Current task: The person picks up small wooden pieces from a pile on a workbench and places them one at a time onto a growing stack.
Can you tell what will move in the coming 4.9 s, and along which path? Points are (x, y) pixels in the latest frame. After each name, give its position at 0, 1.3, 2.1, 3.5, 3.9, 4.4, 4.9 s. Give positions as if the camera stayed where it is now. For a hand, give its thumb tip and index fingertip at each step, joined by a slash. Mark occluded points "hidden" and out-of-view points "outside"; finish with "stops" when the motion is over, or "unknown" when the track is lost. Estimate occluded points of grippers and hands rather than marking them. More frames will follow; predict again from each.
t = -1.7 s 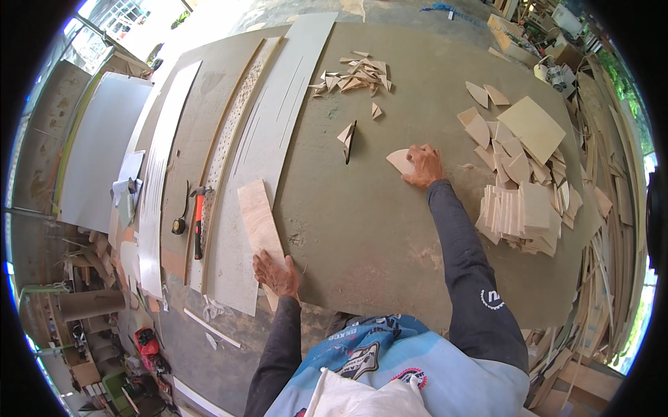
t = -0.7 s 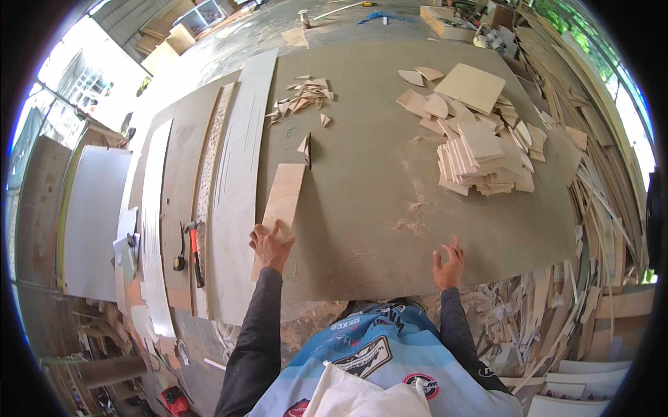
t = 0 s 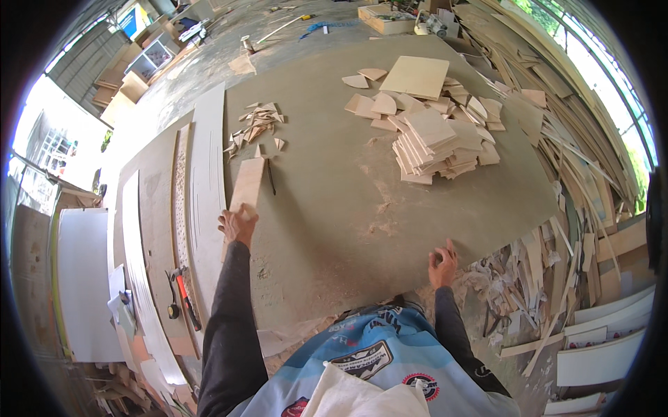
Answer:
long plywood strip: (244, 198) (270, 132) (317, 166) (252, 282) (254, 280) (255, 282) hidden
square plywood piece: hidden hidden hidden (366, 230) (330, 217) (326, 222) (327, 223)
left hand: (256, 219)/(242, 206) (275, 147)/(266, 140) (329, 186)/(313, 175) (279, 293)/(256, 295) stops
right hand: (431, 255)/(436, 252) (433, 255)/(435, 254) (460, 236)/(462, 234) (373, 248)/(377, 228) (323, 232)/(341, 216) (335, 229)/(337, 212) (345, 234)/(324, 210)

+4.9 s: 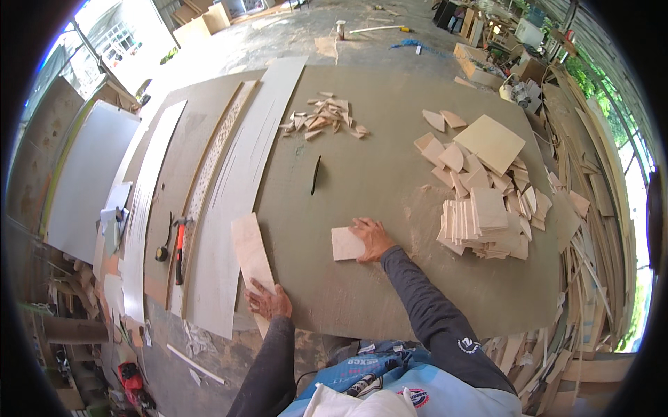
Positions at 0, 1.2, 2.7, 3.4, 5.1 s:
square plywood piece: (349, 243) (326, 204) stops
right hand: (360, 261)/(352, 229) (336, 222)/(333, 197) stops

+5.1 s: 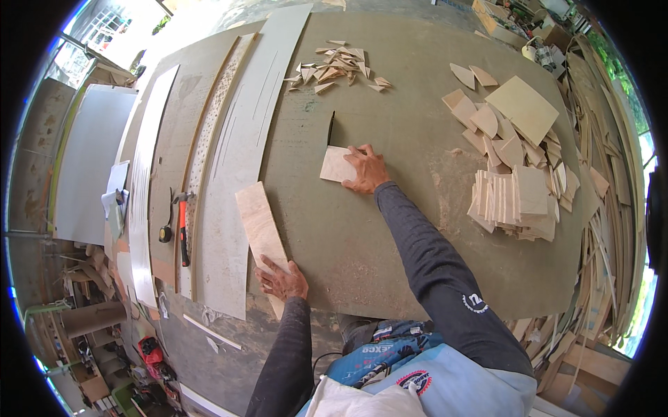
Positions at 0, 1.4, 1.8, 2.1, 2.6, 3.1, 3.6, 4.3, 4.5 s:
square plywood piece: (338, 165) (434, 128) (398, 169) (355, 280) (359, 186) (341, 167) (342, 166) (339, 162) (339, 161)
right hand: (348, 185)/(347, 159) (415, 136)/(439, 138) (389, 185)/(411, 170) (370, 284)/(358, 260) (363, 206)/(370, 180) (352, 186)/(349, 160) (352, 186)/(349, 159) (347, 182)/(347, 156) (345, 182)/(347, 156)

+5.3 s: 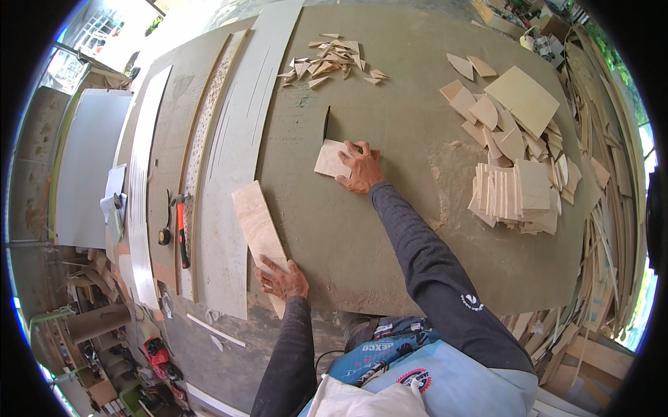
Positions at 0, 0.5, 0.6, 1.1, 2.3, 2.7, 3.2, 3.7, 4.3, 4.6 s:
square plywood piece: (334, 158) (333, 158) (333, 158) (332, 157) (332, 155) (332, 153) (332, 151) (333, 146) (335, 137) (336, 133)
right hand: (340, 179)/(342, 154) (341, 179)/(342, 154) (340, 179)/(342, 154) (338, 178)/(341, 153) (341, 176)/(342, 152) (339, 175)/(342, 151) (339, 172)/(342, 148) (339, 167)/(342, 144) (339, 159)/(343, 136) (339, 154)/(343, 131)

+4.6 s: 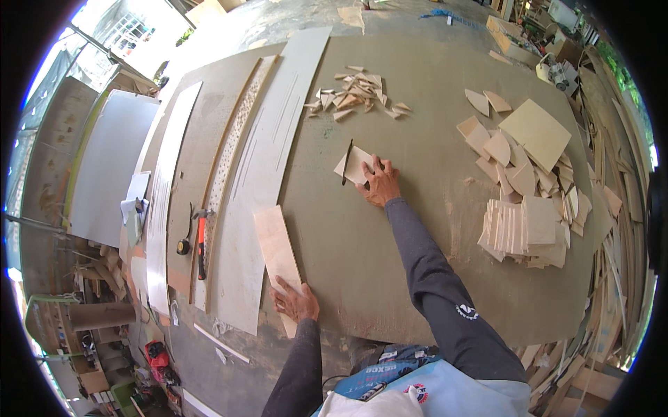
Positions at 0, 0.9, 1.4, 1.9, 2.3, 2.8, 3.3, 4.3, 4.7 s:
square plywood piece: (357, 166) (358, 183) stops
right hand: (359, 187)/(364, 165) (360, 208)/(364, 182) (362, 210)/(364, 185) stops

